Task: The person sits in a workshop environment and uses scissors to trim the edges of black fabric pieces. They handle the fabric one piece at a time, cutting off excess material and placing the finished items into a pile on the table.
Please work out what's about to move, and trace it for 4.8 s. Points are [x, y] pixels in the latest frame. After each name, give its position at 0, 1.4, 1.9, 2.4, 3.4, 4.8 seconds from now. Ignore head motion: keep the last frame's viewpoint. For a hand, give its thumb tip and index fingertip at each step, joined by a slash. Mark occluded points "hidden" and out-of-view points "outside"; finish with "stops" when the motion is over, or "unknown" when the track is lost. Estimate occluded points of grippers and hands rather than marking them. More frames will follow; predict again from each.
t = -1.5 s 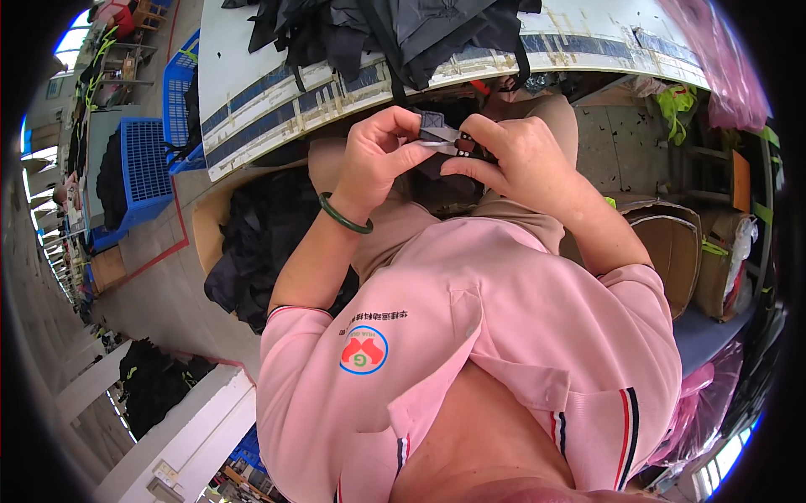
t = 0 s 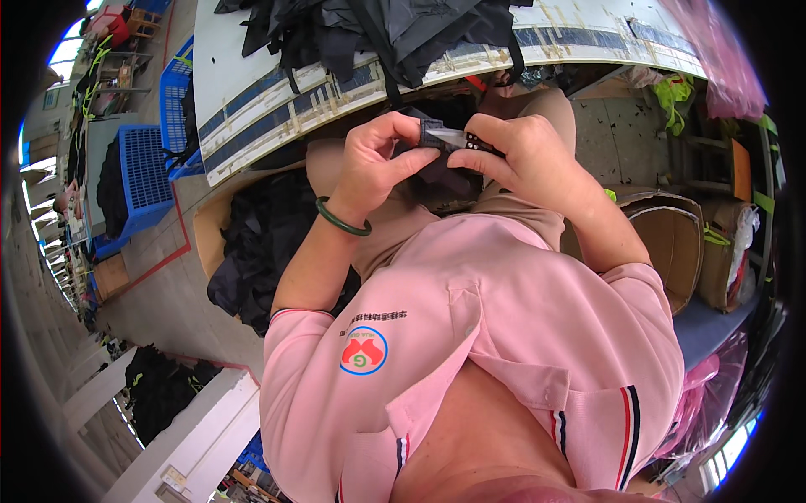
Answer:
thread snips with dark handle: [465, 140] [512, 35] [517, 75] [507, 96] [499, 107] [455, 89]
black fabric piece with strap: hidden [458, 24] [392, 103] [391, 131] [397, 156] [444, 159]
left hand: [433, 156]/[428, 141] [402, 82]/[364, 39] [377, 131]/[387, 91] [310, 118]/[283, 96] [390, 154]/[391, 141] [420, 141]/[416, 130]
right hand: [456, 163]/[485, 142] [483, 50]/[497, 52] [485, 110]/[509, 100] [456, 116]/[477, 110] [464, 145]/[470, 132] [436, 114]/[430, 119]

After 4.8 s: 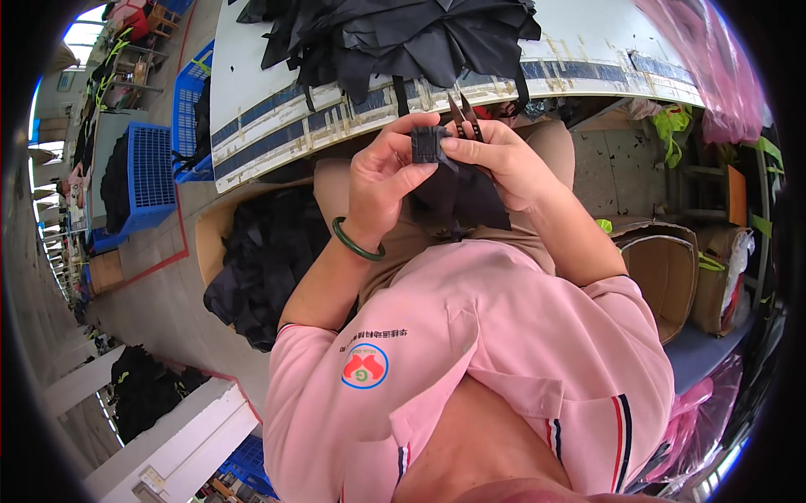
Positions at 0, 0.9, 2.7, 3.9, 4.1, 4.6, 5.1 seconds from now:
thread snips with dark handle: [465, 118] [467, 145] [465, 160] [476, 181] [474, 189] [471, 199] [481, 168]
black fabric piece with strap: [451, 182] [427, 154] [446, 200] [428, 228] [426, 234] [421, 244] [435, 227]
left hand: [430, 165]/[427, 153] [400, 142]/[393, 129] [418, 175]/[424, 161] [414, 199]/[430, 192] [416, 207]/[429, 199] [423, 220]/[438, 217] [435, 194]/[445, 186]
right hand: [446, 140]/[440, 145] [458, 157]/[462, 161] [454, 184]/[473, 177] [474, 210]/[492, 185] [474, 219]/[490, 191] [471, 226]/[486, 200] [474, 197]/[496, 180]

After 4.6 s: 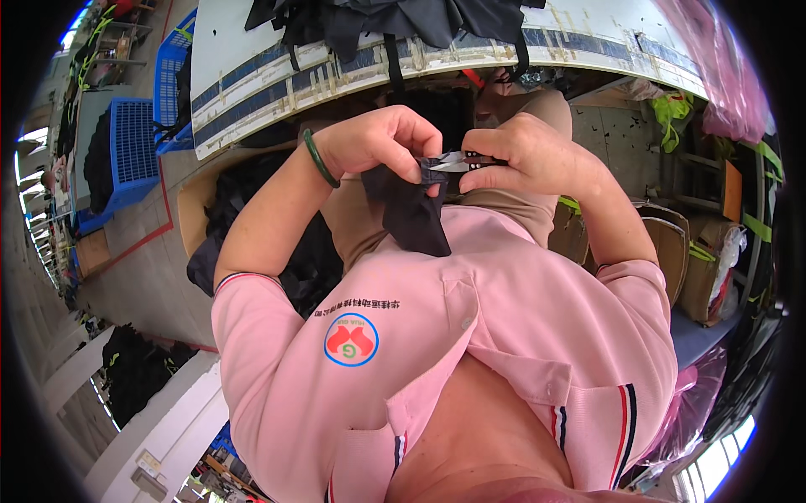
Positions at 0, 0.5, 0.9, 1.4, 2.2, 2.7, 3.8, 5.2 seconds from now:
thread snips with dark handle: [466, 161] [478, 129] [463, 122] [463, 124] [497, 64] outside [555, 93] [503, 102]
black fabric piece with strap: [411, 207] [426, 190] [443, 153] [445, 157] [361, 141] hidden hidden hidden
black fabric piece with strap: hidden hidden hidden hidden hidden outside [426, 76] [429, 109]
left hand: [414, 181]/[430, 179] [427, 155]/[437, 147] [427, 122]/[435, 106] [436, 127]/[438, 114] [308, 167]/[305, 160] [296, 266]/[286, 263] [397, 50]/[418, 39] [436, 126]/[427, 84]
right hand: [466, 190]/[482, 163] [470, 159]/[494, 143] [449, 147]/[479, 126] [453, 150]/[484, 134] [486, 72]/[498, 67] outside [518, 71]/[525, 65] [452, 109]/[475, 98]

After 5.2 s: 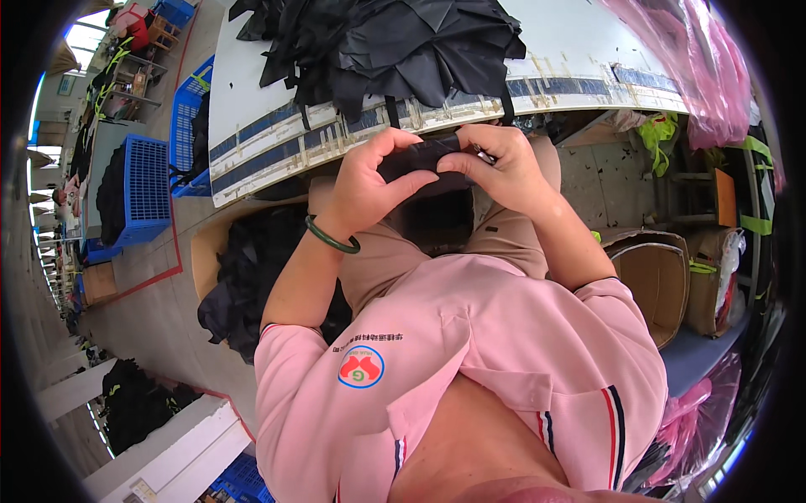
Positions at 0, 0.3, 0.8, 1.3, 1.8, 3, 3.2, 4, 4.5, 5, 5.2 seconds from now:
thread snips with dark handle: [485, 156] [495, 142] [485, 153] [486, 137] [463, 126] [440, 173] [438, 169] [439, 169] [442, 168] [446, 166] [453, 164]
black fabric piece with strap: [426, 166] [406, 185] [404, 202] [433, 202] [434, 194] [430, 159] [432, 155] [440, 155] [442, 155] [434, 166] [431, 193]
left hand: [430, 181]/[421, 145] [426, 176]/[409, 163] [392, 190]/[389, 176] [421, 155]/[414, 128] [426, 172]/[420, 159] [410, 157]/[404, 142] [415, 161]/[409, 145] [425, 169]/[416, 160] [426, 171]/[419, 161] [430, 177]/[423, 167] [428, 179]/[423, 166]
right hand: [442, 166]/[461, 155] [450, 157]/[461, 126] [449, 186]/[456, 170] [443, 154]/[449, 142] [436, 147]/[436, 145] [430, 192]/[439, 203] [423, 189]/[438, 197] [422, 191]/[447, 189] [424, 189]/[449, 189] [429, 183]/[448, 195] [439, 180]/[455, 193]

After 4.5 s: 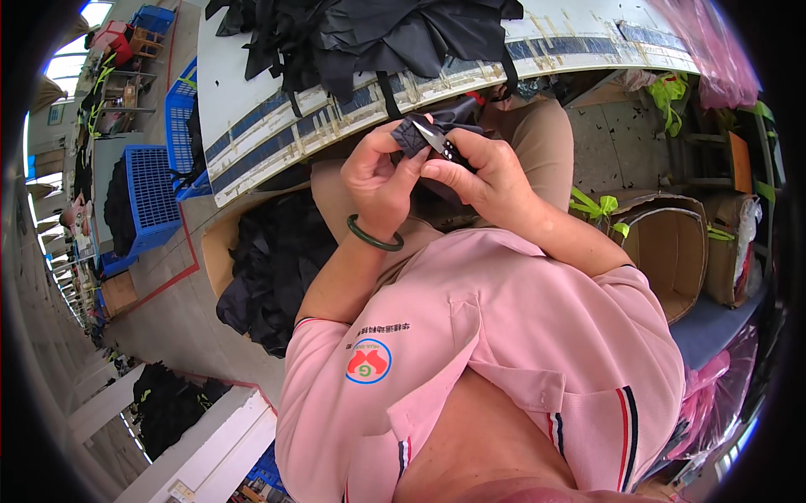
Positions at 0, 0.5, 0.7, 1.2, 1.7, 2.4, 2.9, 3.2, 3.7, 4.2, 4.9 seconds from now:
thread snips with dark handle: [442, 147] [446, 145] [454, 142] [460, 152] [463, 156] [469, 182] [464, 195] [474, 168] [461, 152] [458, 150] [484, 138]
black fabric piece with strap: [443, 130] [435, 142] [435, 172] [435, 187] [435, 196] [418, 227] [408, 234] [414, 224] [442, 190] [442, 193] [439, 185]
left hand: [425, 152]/[415, 142] [429, 158]/[421, 148] [428, 160]/[421, 147] [423, 169]/[420, 154] [434, 182]/[437, 164] [416, 204]/[429, 197] [426, 218]/[440, 214] [431, 202]/[443, 195] [434, 156]/[436, 142] [437, 157]/[439, 142] [426, 161]/[432, 146]
right hand: [423, 173]/[453, 168] [428, 167]/[452, 175] [439, 162]/[459, 173] [452, 184]/[480, 163] [456, 184]/[481, 166] [473, 216]/[490, 182] [470, 224]/[486, 193] [474, 201]/[496, 173] [452, 181]/[485, 158] [451, 180]/[483, 158] [473, 164]/[504, 152]

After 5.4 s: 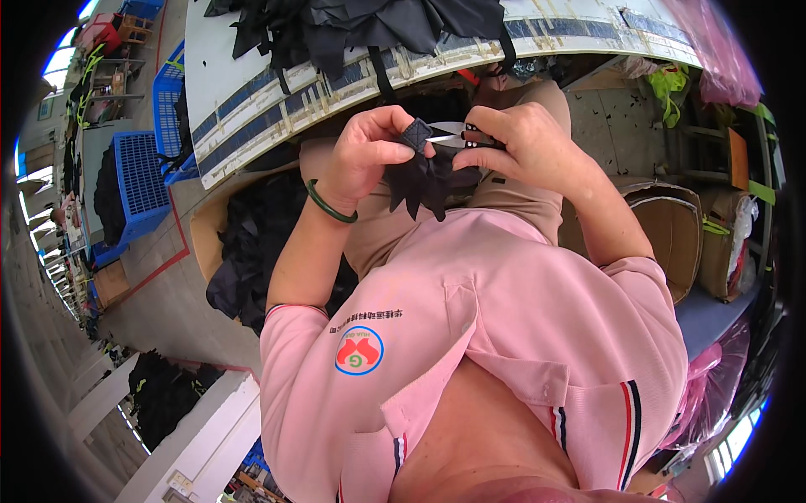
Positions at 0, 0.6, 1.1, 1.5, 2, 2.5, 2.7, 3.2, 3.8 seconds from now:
thread snips with dark handle: [462, 135] [460, 144] [462, 137] [468, 75] [370, 165] [371, 160] [375, 159] [381, 158] [376, 171]
black fabric piece with strap: [419, 176] [419, 182] [416, 184] [370, 171] [343, 207] [349, 206] [350, 206] [357, 207] [363, 210]
left hand: [404, 153]/[415, 139] [407, 158]/[416, 147] [408, 163]/[420, 152] [358, 178]/[361, 169] [316, 192]/[323, 180] [325, 191]/[335, 178] [325, 191]/[334, 177] [328, 194]/[339, 180] [339, 193]/[351, 178]
right hand: [462, 167]/[481, 135] [462, 174]/[478, 143] [460, 166]/[478, 136] [455, 94]/[467, 76] [375, 190]/[375, 156] [375, 186]/[378, 153] [379, 185]/[382, 151] [388, 185]/[382, 150] [384, 194]/[377, 160]

